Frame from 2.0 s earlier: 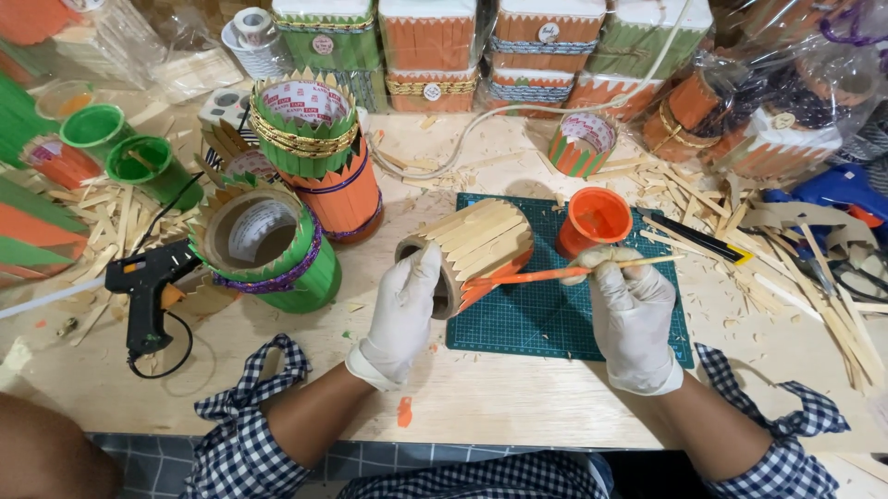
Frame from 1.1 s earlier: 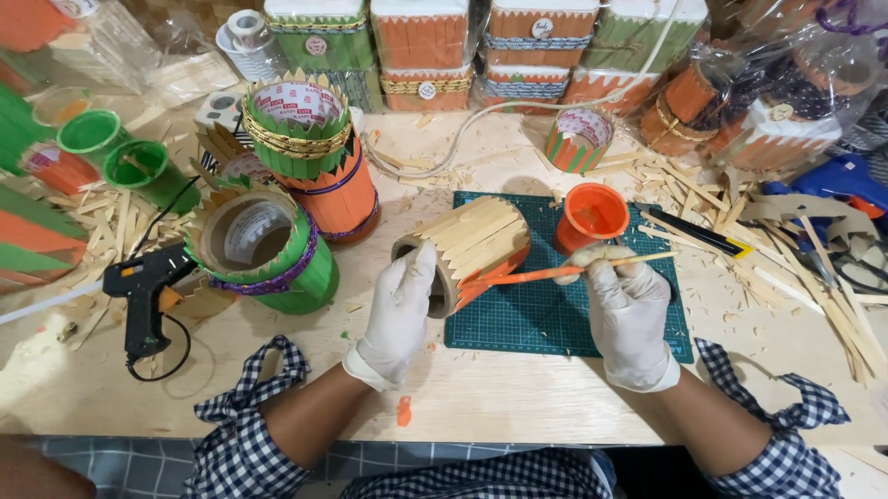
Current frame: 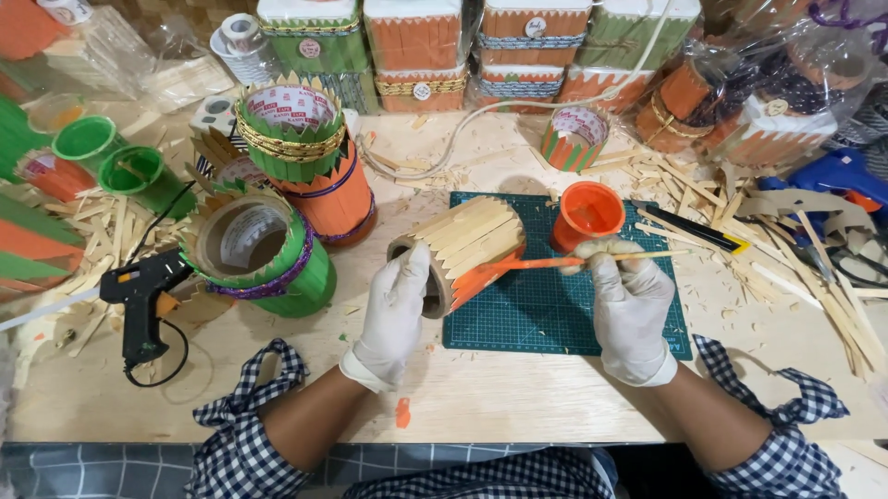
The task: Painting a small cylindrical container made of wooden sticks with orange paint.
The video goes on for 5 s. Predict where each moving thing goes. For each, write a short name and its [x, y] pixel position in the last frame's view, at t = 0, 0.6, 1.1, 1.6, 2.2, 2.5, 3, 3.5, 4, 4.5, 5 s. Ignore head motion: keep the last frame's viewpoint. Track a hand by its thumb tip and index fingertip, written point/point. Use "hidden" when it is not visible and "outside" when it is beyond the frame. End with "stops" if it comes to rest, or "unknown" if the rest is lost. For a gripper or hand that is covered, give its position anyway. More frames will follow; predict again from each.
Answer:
partly painted wooden stick container: [459, 254] [459, 255] [458, 255] [474, 271] stops
orange-stained paintbrush: [577, 261] [578, 264] [586, 261] [687, 201] [690, 194] [698, 195] [601, 260] [606, 262] [604, 267] [579, 280] [601, 268]
left hand: [416, 256]/[431, 271] [419, 253]/[430, 273] [419, 251]/[427, 276] [416, 247]/[422, 275] [417, 252]/[425, 276] [425, 254]/[435, 270] [427, 248]/[422, 292] [428, 251]/[431, 287] [428, 254]/[429, 284] [431, 253]/[432, 285] [432, 251]/[425, 290]
right hand: [596, 249]/[584, 251] [597, 247]/[585, 255] [611, 247]/[599, 252] [702, 188]/[677, 193] [712, 182]/[687, 187] [730, 176]/[702, 179] [619, 247]/[609, 259] [630, 251]/[616, 257] [628, 250]/[608, 260] [599, 271]/[582, 275] [634, 255]/[617, 259]

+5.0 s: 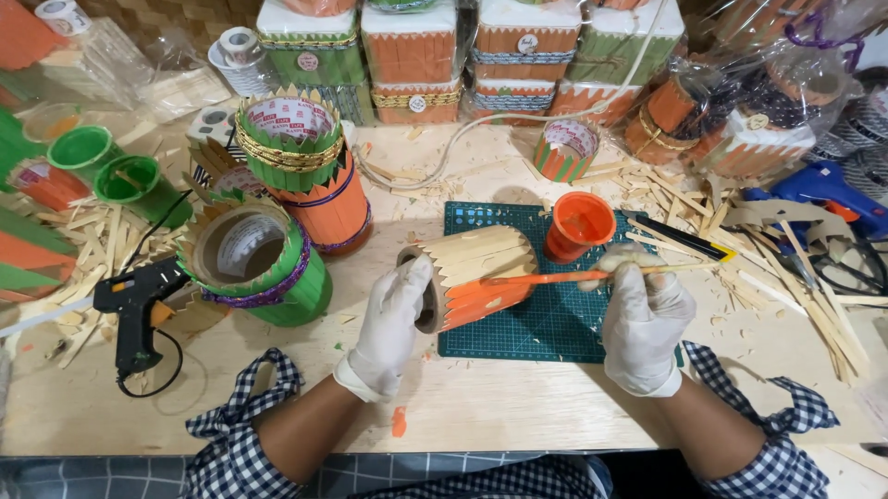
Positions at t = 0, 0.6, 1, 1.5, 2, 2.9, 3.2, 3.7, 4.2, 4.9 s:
orange-stained paintbrush: [594, 274] [600, 273] [618, 265] [626, 264] [683, 247] [694, 211] [652, 224] [600, 257] [618, 258] [615, 256]
left hand: [429, 258]/[422, 297] [432, 256]/[421, 296] [432, 259]/[423, 296] [428, 262]/[423, 295] [421, 259]/[410, 296] [422, 267]/[432, 274] [421, 263]/[431, 268] [421, 269]/[431, 281] [423, 265]/[429, 288] [425, 265]/[429, 290]
right hand: [626, 262]/[609, 266] [627, 257]/[608, 267] [645, 251]/[626, 258] [661, 251]/[638, 257] [712, 245]/[690, 237] [686, 199]/[661, 197] [670, 204]/[658, 218] [618, 244]/[611, 248] [633, 239]/[623, 248] [629, 241]/[621, 248]

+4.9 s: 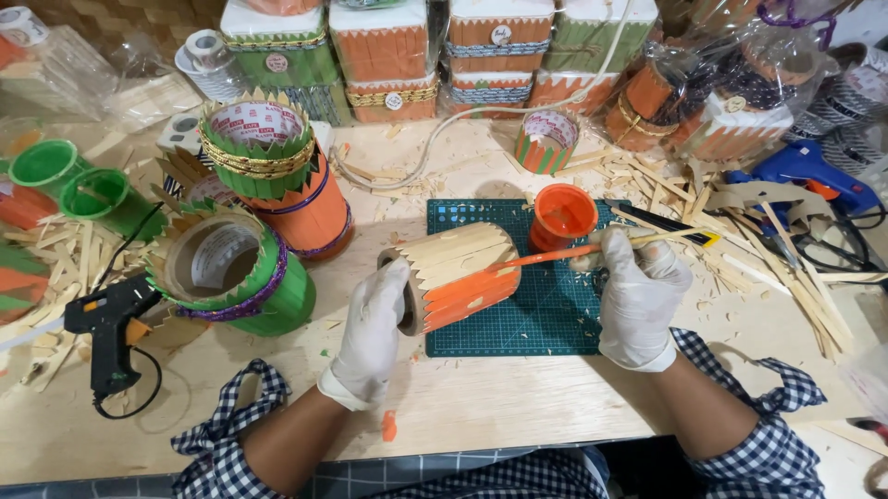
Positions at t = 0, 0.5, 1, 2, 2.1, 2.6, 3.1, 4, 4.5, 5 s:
orange-stained paintbrush: [595, 248] [604, 255] [606, 262] [607, 265] [595, 268] [603, 267] [606, 270] [614, 259] [608, 258] [598, 263]
left hand: [404, 267]/[410, 292] [407, 266]/[406, 295] [411, 263]/[409, 299] [405, 268]/[409, 291] [403, 269]/[408, 288] [403, 269]/[412, 288] [404, 268]/[409, 296] [398, 267]/[403, 288] [393, 266]/[399, 284] [393, 266]/[399, 278]
right hand: [609, 232]/[601, 240] [619, 235]/[609, 247] [615, 245]/[606, 257] [621, 244]/[610, 258] [615, 247]/[606, 257] [619, 246]/[608, 260] [617, 250]/[604, 266] [616, 236]/[604, 252] [617, 238]/[605, 249] [610, 241]/[602, 252]

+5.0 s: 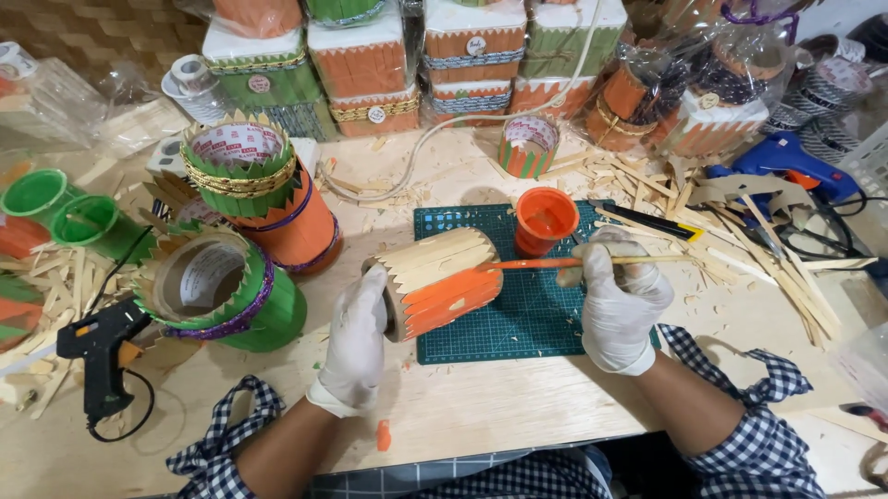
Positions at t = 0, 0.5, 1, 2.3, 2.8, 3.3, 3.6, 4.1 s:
orange-stained paintbrush: [579, 262] [580, 266] [587, 260] [663, 204] [624, 204] [642, 197] [603, 234] [588, 248]
left hand: [379, 275]/[386, 287] [380, 275]/[387, 287] [379, 272]/[383, 291] [375, 267]/[390, 278] [383, 276]/[380, 305] [385, 265]/[388, 281] [375, 269]/[381, 289] [380, 274]/[390, 274]
right hand: [589, 240]/[582, 251] [595, 248]/[590, 257] [597, 240]/[597, 250] [688, 200]/[681, 196] [632, 192]/[615, 196] [662, 184]/[642, 190] [626, 213]/[611, 225] [592, 230]/[593, 242]

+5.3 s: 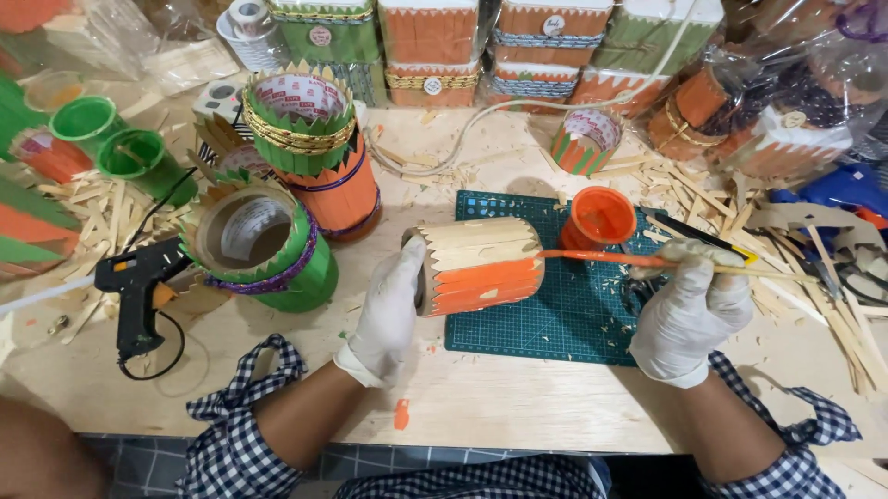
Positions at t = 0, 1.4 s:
left hand: [415, 240]/[417, 299] [413, 251]/[426, 264]
right hand: [698, 256]/[690, 256] [673, 258]/[657, 270]

